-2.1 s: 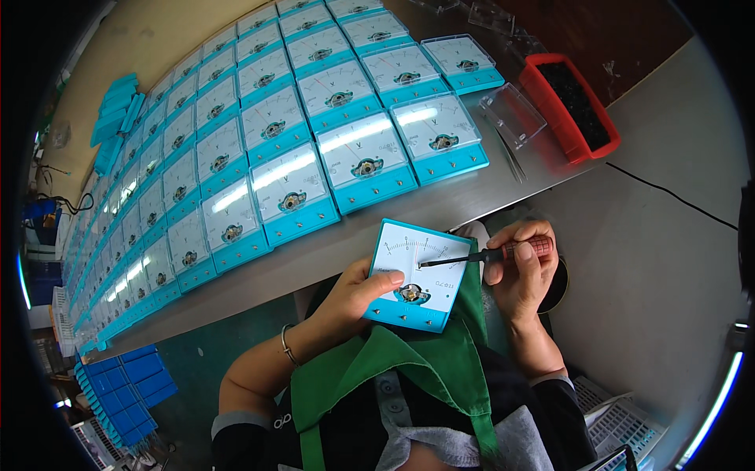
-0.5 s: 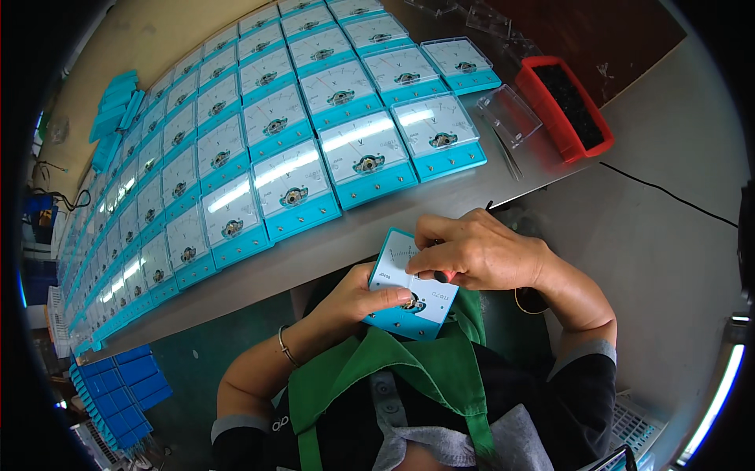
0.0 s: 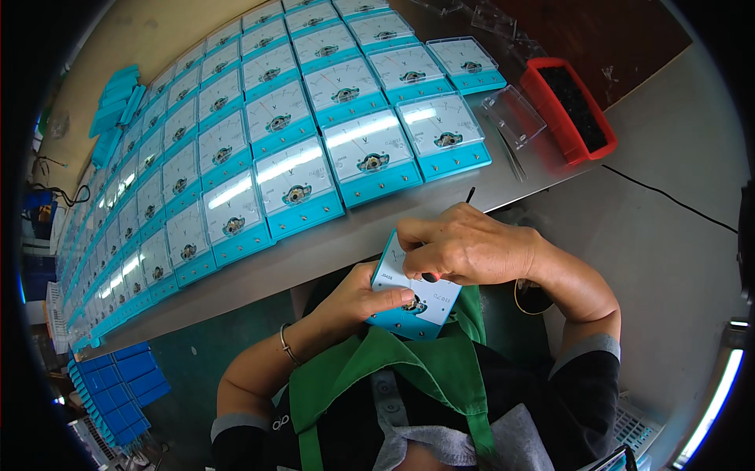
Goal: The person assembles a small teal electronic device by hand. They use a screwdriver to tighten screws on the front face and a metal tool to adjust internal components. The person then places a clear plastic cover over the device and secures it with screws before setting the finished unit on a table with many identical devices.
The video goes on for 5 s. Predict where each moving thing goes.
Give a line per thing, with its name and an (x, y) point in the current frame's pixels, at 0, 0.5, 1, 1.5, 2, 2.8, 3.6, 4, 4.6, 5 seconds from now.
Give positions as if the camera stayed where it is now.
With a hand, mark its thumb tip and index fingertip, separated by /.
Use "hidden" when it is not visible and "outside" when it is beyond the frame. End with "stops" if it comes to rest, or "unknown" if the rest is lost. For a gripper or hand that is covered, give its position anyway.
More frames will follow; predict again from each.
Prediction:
teal voltmeter with white dial: (414, 286) (408, 280) (400, 267) (396, 263) (400, 260) (406, 265) (403, 301) stops
red-handled screwdriver: (434, 271) (493, 205) (464, 244) (522, 229) (517, 223) (332, 247) hidden hidden hidden hidden
metal tweezers: (511, 155) (511, 155) (511, 155) (511, 155) (511, 155) (501, 146) (442, 279) (431, 284) stops
left hand: (411, 299)/(418, 278) (400, 289)/(411, 271) (393, 267)/(404, 250) (387, 266)/(401, 252) (393, 282)/(402, 255) (375, 286)/(390, 249) (374, 299)/(388, 288) (376, 301)/(390, 291) stops
right hand: (433, 273)/(420, 268) (458, 213)/(453, 179) (427, 258)/(430, 210) (566, 232)/(545, 197) (538, 242)/(539, 212) (510, 162)/(518, 156) (419, 306)/(416, 295) (414, 312)/(411, 302) stops

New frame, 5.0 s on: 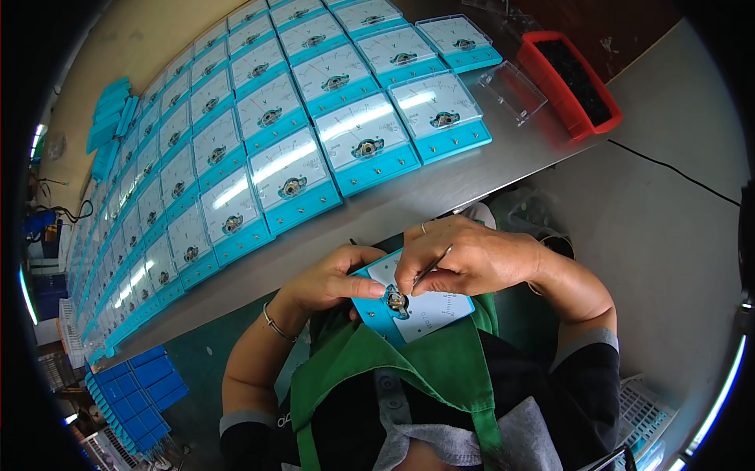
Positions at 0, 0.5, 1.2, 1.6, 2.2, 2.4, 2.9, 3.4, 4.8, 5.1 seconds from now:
metal tweezers: (431, 268) (431, 270) (430, 273) (431, 284) (436, 281) (444, 270) (442, 271) (435, 272) (482, 216) (483, 222)
right hand: (419, 298)/(418, 292) (420, 300)/(409, 293) (421, 299)/(412, 296) (425, 305)/(419, 301) (429, 307)/(424, 300) (432, 299)/(421, 295) (431, 304)/(422, 295) (426, 303)/(418, 295) (453, 261)/(456, 245) (453, 266)/(454, 249)

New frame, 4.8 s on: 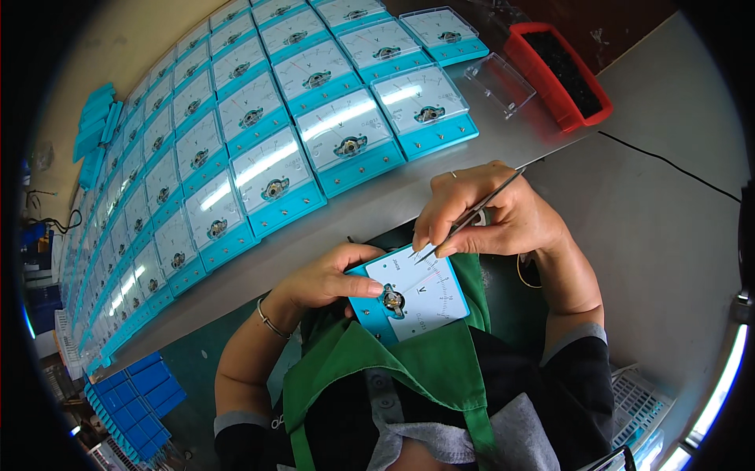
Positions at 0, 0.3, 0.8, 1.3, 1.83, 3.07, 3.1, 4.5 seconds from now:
teal voltmeter with white dial: (408, 293) (410, 294) (409, 294) (407, 295) (407, 297) (401, 276) (398, 269) (413, 256)
metal tweezers: (470, 217) (468, 222) (442, 255) (425, 264) (422, 265) (504, 201) (512, 191) (521, 172)
left hand: (384, 289)/(396, 276) (385, 289)/(395, 277) (382, 287)/(396, 276) (380, 292)/(390, 282) (381, 292)/(385, 289) (374, 282)/(384, 263) (370, 280)/(379, 259) (380, 263)/(403, 256)
right hand: (440, 262)/(443, 245) (441, 266)/(442, 249) (429, 288)/(420, 279) (416, 296)/(408, 289) (415, 299)/(406, 291) (466, 248)/(467, 224) (481, 229)/(486, 200) (522, 186)/(516, 162)

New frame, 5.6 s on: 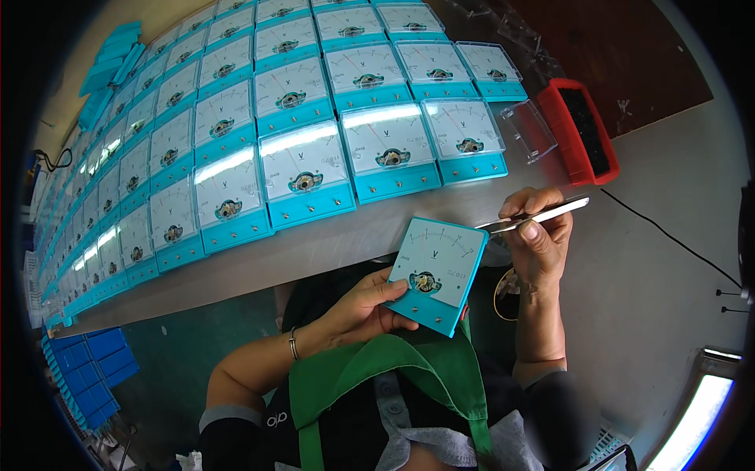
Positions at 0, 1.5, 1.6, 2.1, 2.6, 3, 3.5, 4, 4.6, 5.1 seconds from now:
teal voltmeter with white dial: (434, 274) (415, 273) (415, 273) (419, 276) (402, 272) (398, 278) (376, 273) (371, 267) (373, 278) (376, 282)
metal tweezers: (533, 217) (470, 228) (477, 218) (510, 214) (463, 268) (460, 267) (437, 257) (429, 252) (499, 236) (428, 227)
left hand: (404, 282)/(424, 274) (396, 297)/(397, 271) (395, 298)/(397, 272) (397, 301)/(400, 273) (393, 297)/(390, 265) (398, 302)/(396, 276) (378, 297)/(376, 271) (369, 293)/(368, 265) (358, 265)/(379, 265) (368, 271)/(382, 265)
right hand: (528, 230)/(529, 206) (445, 253)/(456, 225) (455, 236)/(463, 219) (490, 211)/(472, 215) (445, 286)/(437, 289) (440, 286)/(433, 291) (416, 280)/(416, 283) (415, 276)/(412, 265) (505, 237)/(468, 231) (405, 246)/(412, 228)

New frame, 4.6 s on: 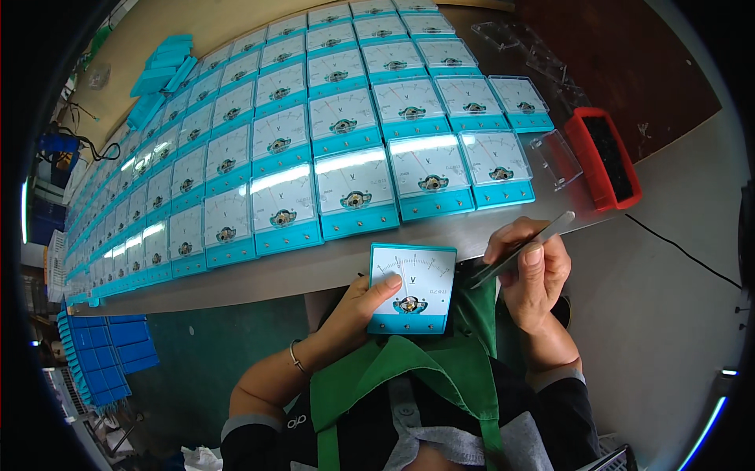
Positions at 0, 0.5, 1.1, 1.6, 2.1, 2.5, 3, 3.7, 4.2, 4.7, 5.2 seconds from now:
teal voltmeter with white dial: (410, 290) (413, 293) (414, 298) (415, 297) (415, 296) (415, 296) (415, 295) (412, 293) (347, 263) (285, 265) (295, 245)
metal tweezers: (521, 250) (462, 244) (448, 253) (462, 259) (450, 265) (452, 264) (461, 254) (451, 256) outside hidden hidden
left hand: (398, 276)/(416, 279) (406, 282)/(419, 279) (407, 285)/(418, 288) (407, 286)/(419, 286) (410, 290)/(420, 287) (409, 288)/(420, 288) (410, 297)/(418, 289) (406, 301)/(414, 284) (333, 304)/(347, 255) (270, 301)/(289, 256) (283, 285)/(305, 240)
right hand: (526, 249)/(495, 246) (441, 259)/(448, 243) (423, 269)/(437, 259) (435, 271)/(447, 264) (425, 276)/(435, 264) (426, 275)/(438, 267) (436, 266)/(445, 251) (427, 270)/(435, 256) outside unknown

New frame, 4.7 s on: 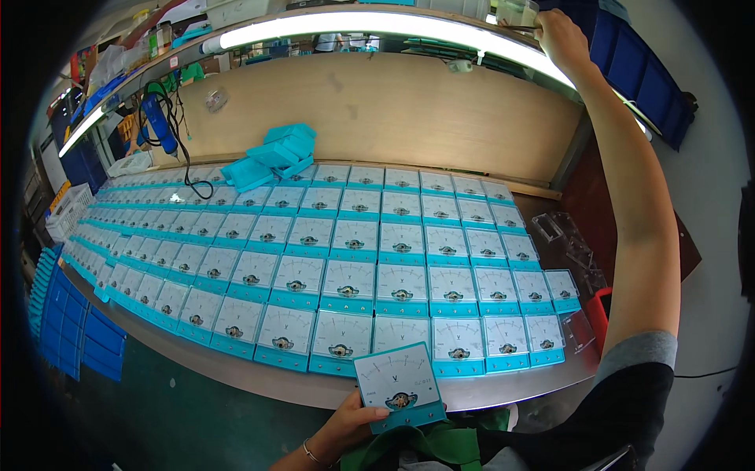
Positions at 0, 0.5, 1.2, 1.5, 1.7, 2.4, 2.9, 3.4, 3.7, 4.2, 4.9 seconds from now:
teal voltmeter with white dial: (399, 387) (414, 375) (501, 385) (483, 392) (476, 392) (487, 404) (481, 398) (490, 397) (492, 399) (500, 399) (497, 404)
red-handled screwdriver: hidden hidden (572, 370) (552, 390) (539, 396) (531, 391) (588, 324) (595, 371) (591, 372) hidden hidden
clear plastic cover: (577, 331) (577, 331) (577, 331) (577, 331) (577, 331) (577, 331) (579, 324) (597, 344) (584, 343) (576, 351) (576, 351)
left hand: (387, 411)/(393, 381) (407, 402)/(415, 372) (494, 404)/(502, 385) (483, 408)/(481, 388) (479, 407)/(476, 388) (486, 418)/(487, 402) (481, 414)/(478, 395) (490, 412)/(488, 394) (492, 415)/(489, 395) (502, 410)/(498, 395) (498, 416)/(494, 401)

